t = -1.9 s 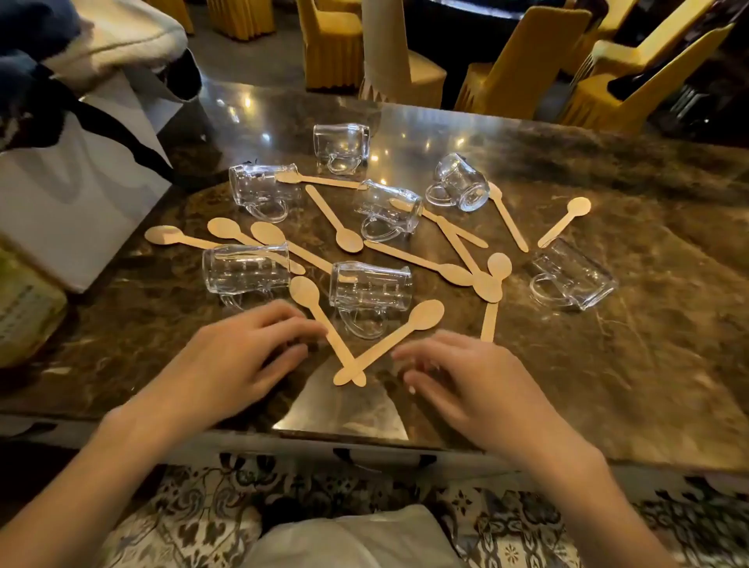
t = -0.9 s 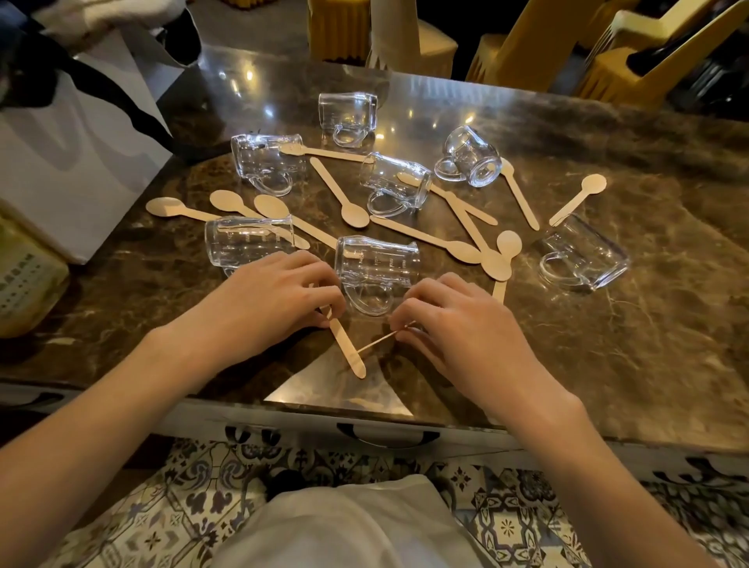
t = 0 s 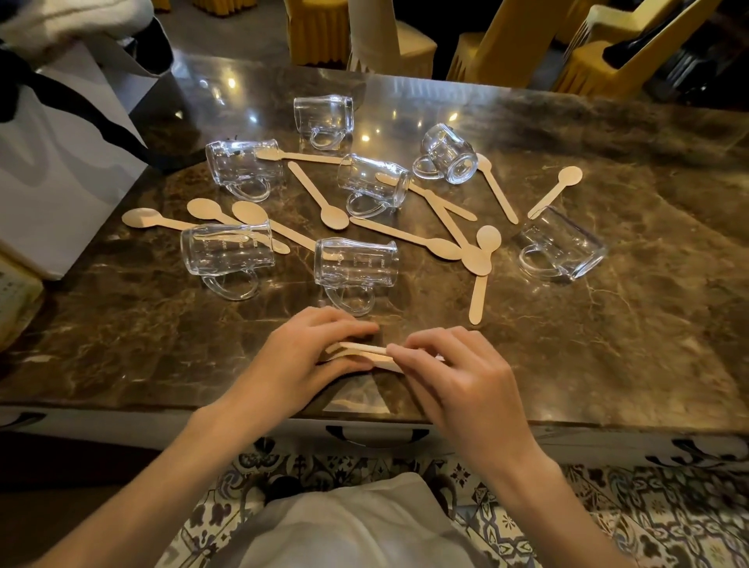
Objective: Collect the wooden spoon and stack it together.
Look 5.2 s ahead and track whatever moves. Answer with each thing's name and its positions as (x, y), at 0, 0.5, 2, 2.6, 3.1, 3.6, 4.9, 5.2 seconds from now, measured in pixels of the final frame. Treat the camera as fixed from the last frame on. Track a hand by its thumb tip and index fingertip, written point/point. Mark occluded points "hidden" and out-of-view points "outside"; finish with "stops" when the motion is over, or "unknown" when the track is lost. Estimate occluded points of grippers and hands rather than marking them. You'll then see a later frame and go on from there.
wooden spoon: (372, 361) (354, 353) stops
wooden spoon: (396, 353) (391, 367) stops
wooden spoon: (317, 197) (317, 197) (320, 197) (343, 154) (374, 291) (376, 348) (359, 352) (359, 352)
wooden spoon: (481, 278) (481, 278) (497, 275) (476, 214) (365, 341) (387, 362) stops
left hand: (367, 368)/(377, 322) (336, 380)/(343, 329) (317, 198)/(335, 189) (340, 160)/(354, 145) (368, 297)/(385, 287) (377, 345)/(389, 339) (196, 229)/(209, 217) (194, 229)/(204, 221)
right hand: (405, 364)/(397, 347) (379, 403)/(364, 373) (494, 289)/(502, 272) (490, 253)/(489, 231) (420, 355)/(410, 343) (416, 371)/(413, 366) (298, 228)/(307, 213) (302, 226)/(305, 213)

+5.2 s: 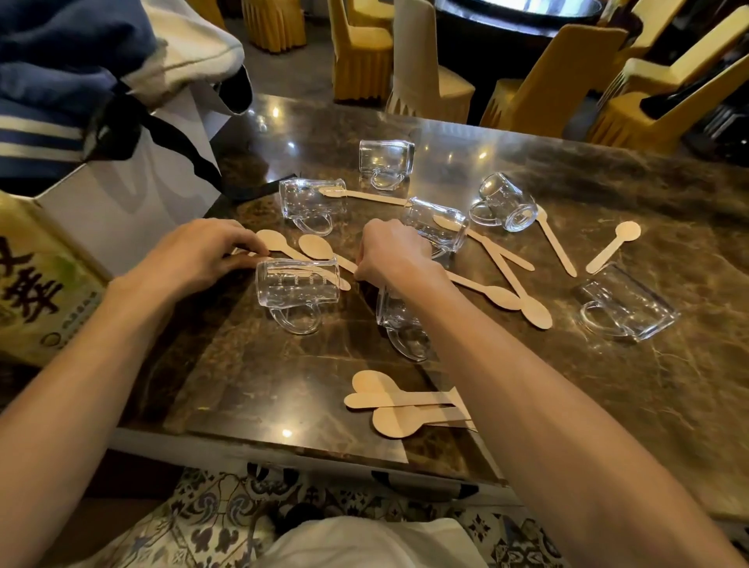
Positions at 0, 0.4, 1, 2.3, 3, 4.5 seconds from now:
wooden spoon: (245, 253) (256, 253) (335, 237) (464, 404) stops
wooden spoon: (342, 261) (334, 246) (399, 192) (451, 398) stops
wooden spoon: (301, 258) (301, 258) (301, 258) (301, 258) (301, 258) (320, 225)
wooden spoon: (469, 285) (469, 285) (469, 285) (469, 285) (469, 285) (461, 265)
left hand: (259, 261)/(269, 254) (256, 256)/(265, 252) (331, 251)/(348, 229) (423, 345)/(451, 336) (349, 250)/(375, 236) (320, 230)/(329, 223)
right hand: (362, 265)/(364, 252) (364, 250)/(358, 243) (425, 225)/(431, 213) (486, 405)/(487, 396) (482, 326)/(484, 321) (470, 268)/(464, 255)

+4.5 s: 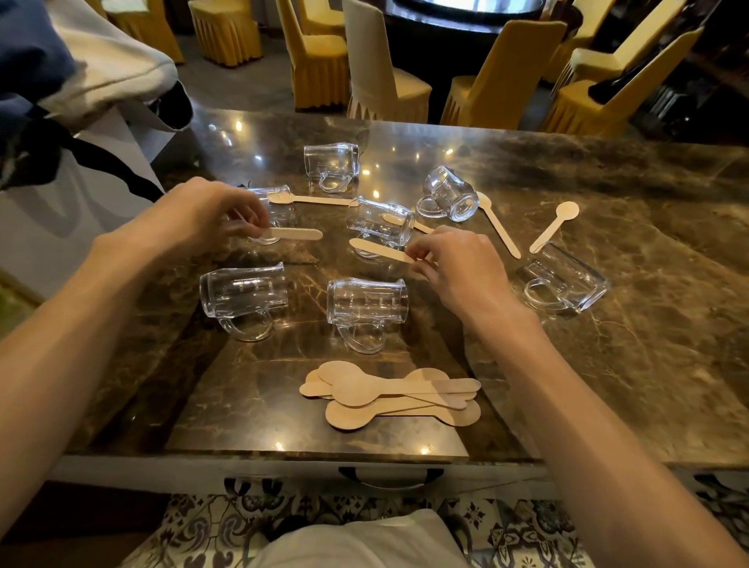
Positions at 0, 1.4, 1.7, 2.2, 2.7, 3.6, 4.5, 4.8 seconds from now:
wooden spoon: (264, 232) (374, 373) stops
wooden spoon: (406, 258) (397, 387) (398, 386) (390, 388) stops
wooden spoon: (312, 200) (312, 200) (312, 200) (312, 200) (323, 208) (326, 205) (377, 175) (393, 209)
wooden spoon: (470, 273) (470, 273) (470, 273) (470, 273) (456, 264) (453, 262) (447, 238) (423, 263)
left hand: (262, 237)/(269, 229) (393, 374)/(408, 358) (393, 372)/(409, 361) (365, 279)/(376, 270) (326, 211)/(332, 197) (319, 193)/(323, 188) (368, 180)/(383, 159) (385, 214)/(404, 192)
right hand: (412, 259)/(406, 248) (403, 412)/(393, 392) (402, 398)/(397, 390) (435, 306)/(441, 291) (441, 271)/(452, 262) (452, 264)/(452, 258) (443, 246)/(442, 234) (430, 270)/(424, 258)

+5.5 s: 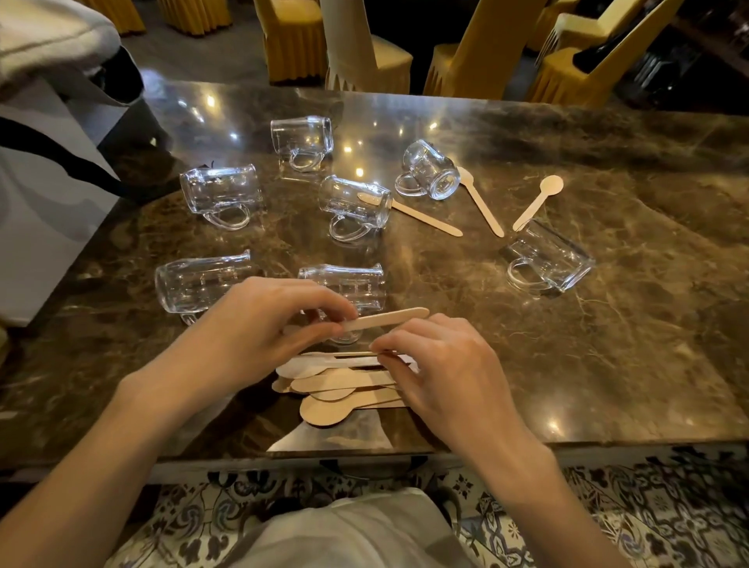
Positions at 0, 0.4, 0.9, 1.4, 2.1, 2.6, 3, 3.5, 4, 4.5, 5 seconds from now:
wooden spoon: (353, 324) (352, 349) (349, 364) (347, 355) (347, 355) (347, 355) (347, 355) (347, 355) (347, 355) (347, 355) hidden
wooden spoon: (377, 354) (376, 363) (375, 375) (361, 369) hidden hidden hidden hidden hidden hidden hidden
wooden spoon: (411, 212) (411, 212) (411, 212) (411, 212) (412, 222) (417, 220) (424, 226) (448, 201) (426, 231) (389, 295) (363, 335)
wooden spoon: (481, 203) (481, 203) (481, 203) (481, 203) (479, 203) (480, 195) (480, 187) (478, 160) (445, 192) (393, 265) (374, 333)
left hand: (341, 338)/(359, 320) (346, 359)/(360, 344) (354, 379)/(366, 375) (397, 246)/(404, 236) (415, 219)/(424, 208) (416, 205)/(420, 208) (427, 218)/(430, 215) (443, 202)/(452, 193) (412, 240)/(424, 226) (386, 303)/(385, 290) (361, 358)/(364, 348)
right hand: (379, 362)/(373, 350) (375, 377)/(373, 368) (383, 372)/(385, 365) (457, 244)/(460, 237) (474, 211)/(483, 207) (473, 203)/(487, 198) (476, 196)/(481, 193) (471, 180)/(477, 178) (441, 218)/(446, 210) (407, 290)/(407, 274) (381, 340)/(375, 331)

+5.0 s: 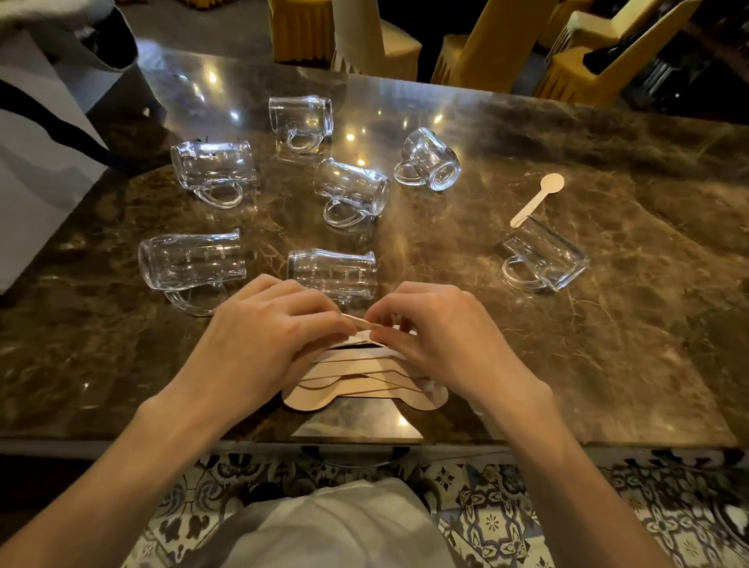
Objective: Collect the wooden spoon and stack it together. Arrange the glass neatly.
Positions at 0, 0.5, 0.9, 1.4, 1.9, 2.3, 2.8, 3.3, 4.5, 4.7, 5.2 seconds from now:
wooden spoon: (349, 322) (344, 339) (349, 341) hidden hidden hidden hidden hidden hidden hidden hidden
wooden spoon: (357, 320) (351, 334) (327, 340) (327, 340) (327, 340) (327, 340) (327, 340) (327, 340) hidden hidden hidden
wooden spoon: (537, 199) (537, 199) (537, 199) (512, 219) (534, 204) (518, 191) (495, 90) (349, 286) (333, 342) stops
left hand: (345, 345)/(349, 336) (339, 349)/(340, 336) (299, 374)/(274, 305) (282, 433)/(253, 330) (300, 424)/(271, 318) (306, 420)/(274, 317) (319, 405)/(280, 308) (312, 411)/(278, 310) (218, 336)/(225, 285) (149, 272)/(142, 236) (161, 302)/(161, 237)
right hand: (367, 329)/(361, 319) (360, 333)/(358, 326) (387, 312)/(385, 301) (508, 203)/(507, 206) (512, 207)/(537, 206) (514, 209)/(530, 209) (496, 136)/(501, 122) (384, 312)/(373, 294) (342, 304)/(338, 258) (345, 301)/(349, 237) (298, 306)/(281, 241)

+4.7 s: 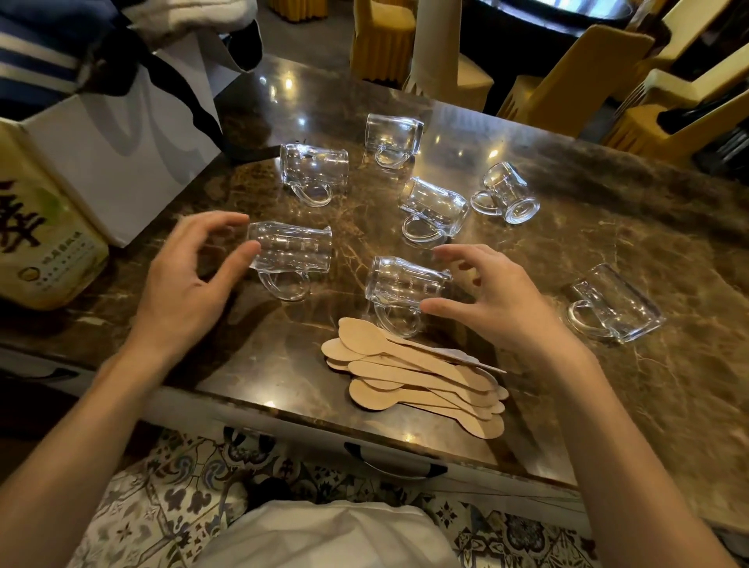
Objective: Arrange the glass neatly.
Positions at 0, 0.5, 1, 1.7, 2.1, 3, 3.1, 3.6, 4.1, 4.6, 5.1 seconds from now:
small glass jug with handle: (289, 249) (280, 246) (287, 247) (342, 222) (372, 218) (380, 219) stops
small glass jug with handle: (408, 285) (393, 279) (395, 261) (453, 228) (444, 230) (431, 225) (431, 225) (434, 232) (428, 232) stops
small glass jug with handle: (314, 167) (314, 167) (314, 167) (314, 167) (314, 167) (314, 167) (314, 167) (314, 167) (314, 167) (308, 158) (317, 151)
small glass jug with handle: (434, 207) (434, 207) (434, 207) (434, 207) (434, 207) (434, 207) (434, 207) (434, 207) (434, 207) (438, 184) (453, 178)
left hand: (256, 245)/(253, 212) (251, 274)/(259, 216) (259, 274)/(272, 217) (356, 222)/(357, 171) (395, 219)/(393, 171) (409, 222)/(399, 171) (408, 223)/(400, 170) (406, 222)/(399, 171) (297, 154)/(281, 125) (292, 173)/(279, 132) (305, 164)/(293, 123)
right hand: (417, 304)/(427, 245) (368, 301)/(362, 237) (375, 283)/(383, 218) (442, 247)/(465, 192) (442, 249)/(458, 198) (431, 240)/(444, 188) (431, 242)/(444, 189) (437, 255)/(448, 193) (457, 201)/(467, 185) (438, 219)/(444, 199) (451, 198)/(467, 173)

